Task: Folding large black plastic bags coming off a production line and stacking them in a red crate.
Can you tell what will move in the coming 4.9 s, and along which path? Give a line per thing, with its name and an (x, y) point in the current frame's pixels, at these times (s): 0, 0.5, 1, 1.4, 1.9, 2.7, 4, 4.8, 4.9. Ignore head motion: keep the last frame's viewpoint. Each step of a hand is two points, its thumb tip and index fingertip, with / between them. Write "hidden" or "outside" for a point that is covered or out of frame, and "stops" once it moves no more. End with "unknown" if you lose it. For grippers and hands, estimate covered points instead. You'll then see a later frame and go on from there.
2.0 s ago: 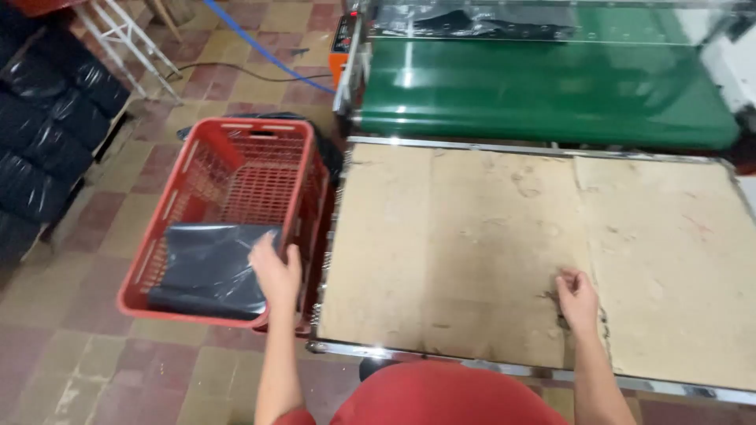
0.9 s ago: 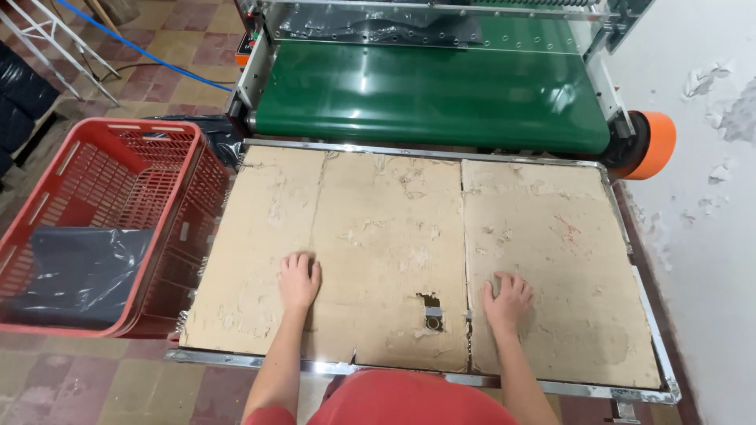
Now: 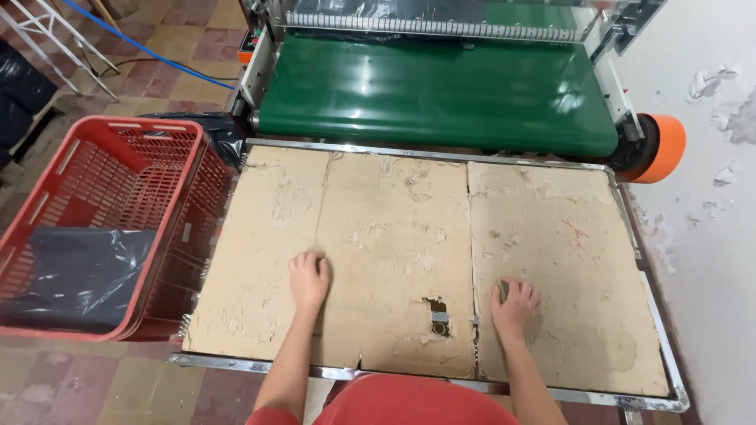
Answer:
stack of black plastic bags: (384, 19) (384, 19) (380, 91) (382, 110) (379, 205) (375, 249) (354, 256) (356, 249) (351, 244)
left hand: (323, 262)/(322, 259) (374, 183)/(371, 188) (356, 143)/(362, 146) (359, 152)/(362, 159) (337, 332)/(377, 364) (230, 314)/(227, 318) (204, 327)/(193, 311) (231, 323)/(224, 309) (241, 324)/(234, 312)
right hand: (499, 287)/(506, 281) (496, 286)/(503, 282) (497, 286)/(501, 280) (482, 260)/(483, 255) (544, 289)/(524, 291) (481, 344)/(501, 336) (495, 383)/(498, 388) (493, 306)/(499, 307) unknown

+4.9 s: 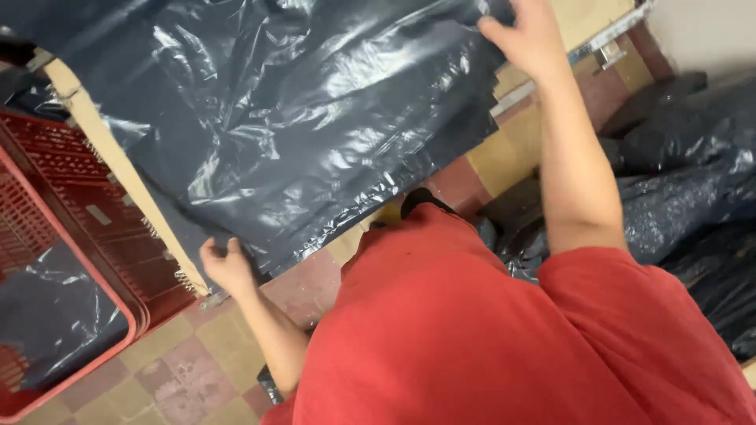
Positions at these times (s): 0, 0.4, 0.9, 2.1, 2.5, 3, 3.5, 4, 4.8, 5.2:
stack of black plastic bags: (260, 94) (268, 101) (259, 97) (280, 76) (271, 61) (290, 101) (320, 141) (267, 27) (282, 61) (288, 67)
left hand: (227, 241)/(211, 238) (205, 261)/(188, 258) (205, 245)/(192, 241) (200, 231)/(189, 243) (206, 219)/(215, 227) (162, 310)/(156, 295) (94, 257)/(97, 247) (87, 81)/(89, 97) (205, 240)/(210, 248) (296, 188)/(269, 170)

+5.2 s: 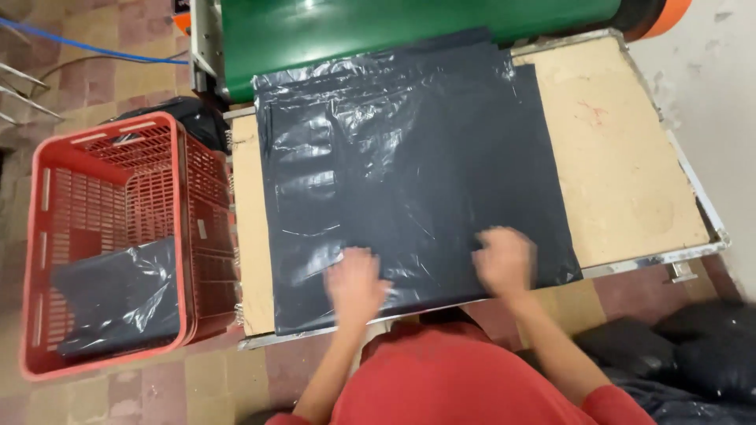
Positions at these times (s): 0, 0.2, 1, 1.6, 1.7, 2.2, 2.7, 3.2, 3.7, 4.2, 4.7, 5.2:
stack of black plastic bags: (413, 189) (411, 180) (407, 159) (406, 163) (412, 175) (408, 180) (414, 179) (424, 178) (424, 152) (425, 198) (412, 162) (413, 154)
left hand: (379, 279)/(366, 257) (390, 254)/(369, 223) (412, 161)/(400, 137) (376, 131)/(368, 107) (358, 132)/(347, 111) (264, 155)/(275, 152) (263, 142)/(259, 133) (301, 141)/(291, 128) (266, 125)/(264, 122) (283, 240)/(286, 231) (284, 128)/(278, 115) (325, 129)/(307, 109)
right hand: (483, 248)/(486, 236) (430, 240)/(428, 213) (470, 51)/(500, 40) (485, 56)/(497, 44) (508, 68)/(503, 58) (515, 117)/(508, 118) (506, 119)/(494, 110) (495, 102)/(493, 81) (530, 72)/(529, 71) (546, 186)/(545, 179) (491, 72)/(490, 63) (430, 111)/(435, 80)

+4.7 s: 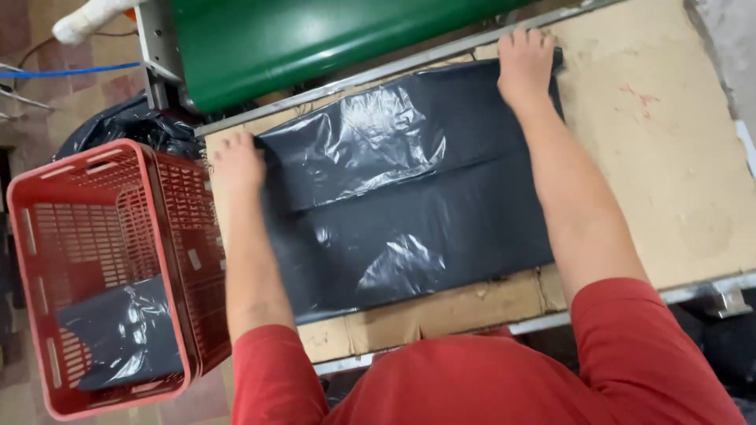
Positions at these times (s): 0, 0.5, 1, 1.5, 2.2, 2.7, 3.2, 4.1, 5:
stack of black plastic bags: (408, 183) (408, 174) (401, 177) (411, 167) (412, 168) (423, 157) (417, 131) (403, 162) (402, 179)
left hand: (256, 153)/(248, 138) (304, 149)/(281, 125) (314, 144)/(300, 119) (413, 150)/(422, 141) (418, 106)/(410, 89) (453, 13)/outside outside (325, 182)/(305, 168) (245, 141)/(238, 128)
right hand: (503, 64)/(501, 53) (426, 120)/(432, 78) (508, 53)/(509, 28) (554, 59)/(565, 39) (537, 57)/(558, 33) (528, 56)/(551, 28) (536, 47)/(556, 8) (495, 114)/(496, 96) (494, 60)/(494, 51)

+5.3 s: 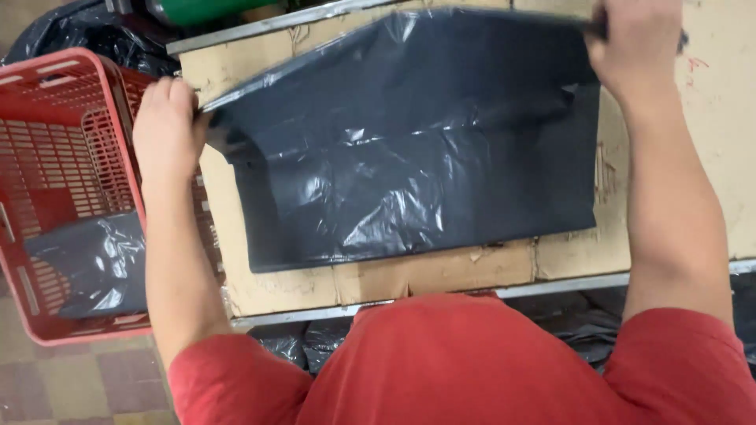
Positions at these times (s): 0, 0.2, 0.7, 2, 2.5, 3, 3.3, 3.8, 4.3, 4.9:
stack of black plastic bags: (413, 148) (414, 193) (419, 216) (418, 210) (420, 218) (466, 232) (470, 236) (460, 225) (424, 213) (431, 247)
left hand: (204, 117)/(188, 109) (217, 219)/(215, 222) (275, 288)/(274, 290) (348, 227)/(323, 199) (530, 268)/(546, 244) (564, 238)/(565, 229) (571, 239)/(573, 229) (585, 256)/(603, 229) (393, 277)/(397, 251) (358, 344)/(356, 337)

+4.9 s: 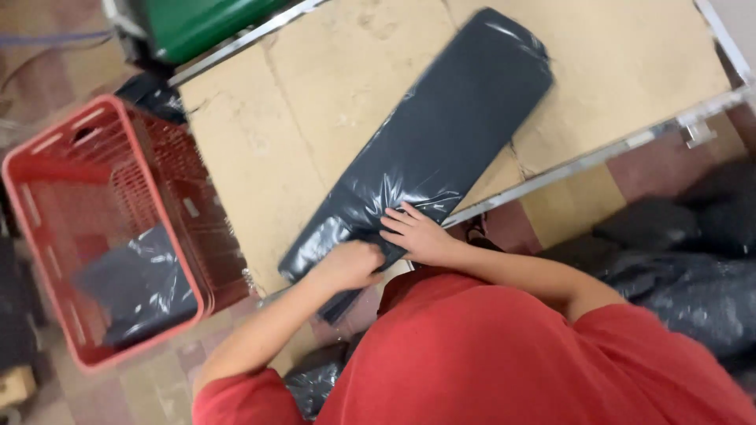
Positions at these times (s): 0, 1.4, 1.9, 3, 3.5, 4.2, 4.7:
stack of black plastic bags: (419, 159) (478, 107) (495, 97) (477, 111) (349, 200) (67, 329) (144, 296)
left hand: (378, 269)/(375, 264) (437, 80)/(419, 82) (429, 111)/(426, 104) (455, 39)/(449, 38) (367, 157)/(359, 138) outside (80, 301)/(80, 306)
right hand: (401, 258)/(382, 233) (552, 137)/(556, 132) (519, 59)/(525, 29) (503, 77)/(519, 31) (392, 165)/(399, 143) (89, 272)/(79, 259) (156, 246)/(152, 236)

